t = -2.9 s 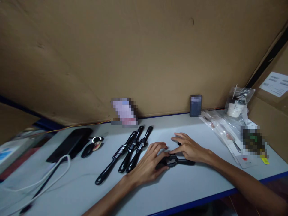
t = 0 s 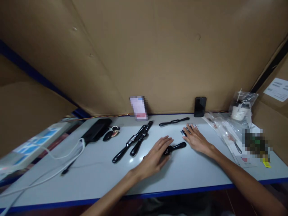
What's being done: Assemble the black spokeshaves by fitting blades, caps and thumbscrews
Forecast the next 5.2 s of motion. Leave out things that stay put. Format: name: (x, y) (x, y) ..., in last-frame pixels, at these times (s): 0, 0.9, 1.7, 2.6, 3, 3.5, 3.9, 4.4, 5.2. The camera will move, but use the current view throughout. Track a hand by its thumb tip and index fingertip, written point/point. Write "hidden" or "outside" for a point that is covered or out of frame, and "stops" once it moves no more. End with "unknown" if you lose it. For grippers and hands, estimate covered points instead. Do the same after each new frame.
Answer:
black spokeshave: (167, 150) (166, 143) (164, 140) (162, 141) (163, 141) (164, 139) (165, 140) (166, 140) (162, 141)
black blade cap: hidden hidden hidden (169, 150) (169, 150) (170, 149) (170, 149) (171, 149) (176, 132)
left hand: (168, 156)/(173, 142) (165, 152)/(169, 146) (165, 154)/(168, 152) (165, 154)/(169, 149) stops
right hand: (183, 137)/(183, 129) (170, 148)/(174, 145) (170, 153)/(168, 151) (176, 151)/(169, 147) (176, 154)/(166, 146) (175, 146)/(172, 146) (176, 151)/(177, 153) (178, 155)/(169, 136) (174, 145)/(168, 147)

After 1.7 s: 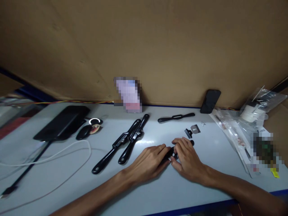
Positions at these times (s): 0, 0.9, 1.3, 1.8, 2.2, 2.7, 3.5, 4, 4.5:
black spokeshave: (172, 152) (171, 154) (172, 155) (173, 153) (173, 153) (174, 153) (172, 156) (163, 130) (162, 125)
black spokeshave: (137, 135) (137, 135) (137, 135) (137, 135) (137, 135) (137, 135) (137, 135) (137, 135) (138, 141)
slotted steel blade: hidden hidden hidden hidden hidden hidden (174, 156) (185, 147) (180, 149)
black blade cap: hidden (172, 153) (172, 154) (172, 151) (173, 152) (173, 151) (180, 131) (184, 120) (184, 120)
silver thumbscrew: (174, 154) (173, 155) (174, 155) (173, 154) (174, 154) (175, 153) hidden hidden (174, 136)
left hand: (167, 158)/(170, 155) (166, 157)/(171, 151) (166, 157)/(171, 152) (166, 157)/(171, 150) (166, 157)/(171, 150) (166, 156)/(171, 149) (166, 157)/(171, 151) (160, 137)/(159, 129) (152, 137)/(151, 130)
right hand: (172, 157)/(170, 155) (180, 155)/(172, 151) (180, 159)/(169, 150) (180, 150)/(176, 151) (180, 156)/(182, 159) (181, 159)/(172, 136) (181, 152)/(172, 153) (186, 139)/(183, 142) (185, 139)/(181, 137)

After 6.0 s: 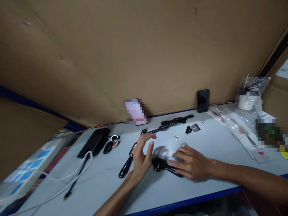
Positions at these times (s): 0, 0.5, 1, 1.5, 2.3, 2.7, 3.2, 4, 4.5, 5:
black spokeshave: (159, 164) (167, 156) (171, 152) (169, 153) (169, 152) (170, 151) (171, 152) (174, 150) (172, 151) (174, 151)
left hand: (152, 141)/(156, 139) (162, 146)/(166, 145) (171, 157)/(173, 154) (170, 156)/(173, 151) (173, 159)/(174, 152) (173, 159)/(174, 153) (173, 158)/(175, 152) stops
right hand: (174, 171)/(169, 163) (188, 140)/(189, 143) (185, 149)/(182, 152) (186, 148)/(183, 151) (181, 152)/(177, 153) (180, 152)/(177, 154) (183, 144)/(177, 142) (188, 154)/(176, 133) (183, 146)/(175, 146) (186, 152)/(177, 133)

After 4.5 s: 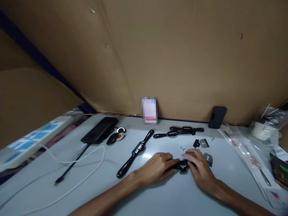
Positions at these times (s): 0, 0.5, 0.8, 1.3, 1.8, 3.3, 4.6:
black spokeshave: (182, 166) (183, 166) (182, 165) (181, 164) (179, 166) (167, 139) (167, 140)
black spokeshave: (139, 149) (139, 149) (139, 149) (139, 149) (139, 149) (139, 149) (175, 168)
left hand: (175, 169)/(179, 162) (175, 169)/(178, 162) (175, 167)/(179, 161) (175, 168)/(179, 162) (175, 168)/(179, 162) (160, 139)/(160, 133) (174, 172)/(176, 169)
right hand: (190, 161)/(182, 159) (190, 169)/(187, 146) (188, 170)/(182, 148) (186, 169)/(182, 170) (182, 171)/(177, 168) (201, 145)/(199, 145) (179, 171)/(177, 170)

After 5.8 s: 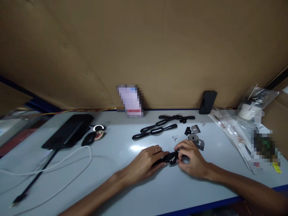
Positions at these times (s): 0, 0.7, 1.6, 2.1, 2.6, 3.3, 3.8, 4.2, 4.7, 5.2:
black spokeshave: (172, 158) (172, 157) (167, 157) (156, 146) (153, 133) (157, 128) (157, 125) (154, 127) (163, 132) (163, 137)
slotted steel blade: (172, 163) (173, 161) (169, 165) (175, 152) (180, 142) stops
silver thumbscrew: (173, 160) (172, 158) hidden hidden hidden hidden hidden hidden (194, 162) (194, 162)
left hand: (166, 161)/(170, 155) (166, 161)/(170, 154) (163, 162)/(171, 156) (148, 151)/(151, 151) (151, 140)/(152, 131) (155, 139)/(156, 131) (156, 142)/(157, 134) (155, 142)/(156, 134) (160, 147)/(161, 138) (160, 150)/(161, 142)
right hand: (180, 160)/(182, 162) (179, 159)/(169, 147) (174, 165)/(171, 166) (197, 121)/(198, 117) (190, 127)/(191, 123) (180, 148)/(177, 146) (187, 134)/(186, 127) (179, 153)/(175, 151) (185, 139)/(186, 134) (180, 145)/(181, 143)

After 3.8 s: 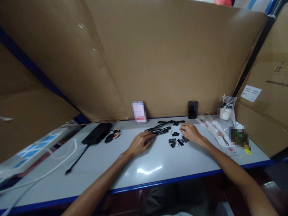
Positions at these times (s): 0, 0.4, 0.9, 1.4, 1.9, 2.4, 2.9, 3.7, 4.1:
black spokeshave: (157, 133) (155, 134) (161, 137) (160, 140) (161, 141) (162, 142) (164, 147) stops
slotted steel blade: (172, 143) (172, 143) (172, 143) (174, 140) (178, 140) (179, 148) (168, 141) (164, 148) (163, 149)
left hand: (155, 141)/(156, 135) (154, 141)/(155, 135) (157, 144)/(158, 138) (158, 146)/(159, 141) (158, 146)/(159, 140) (160, 144)/(160, 141) (155, 147)/(157, 151) (154, 148)/(162, 149) (153, 148)/(162, 150)
right hand: (178, 133)/(178, 129) (172, 148)/(169, 147) (177, 138)/(178, 134) (173, 142)/(174, 141) (178, 140)/(176, 140) (182, 146)/(180, 146) (167, 138)/(167, 137) (183, 131)/(182, 134) (184, 144)/(188, 142)

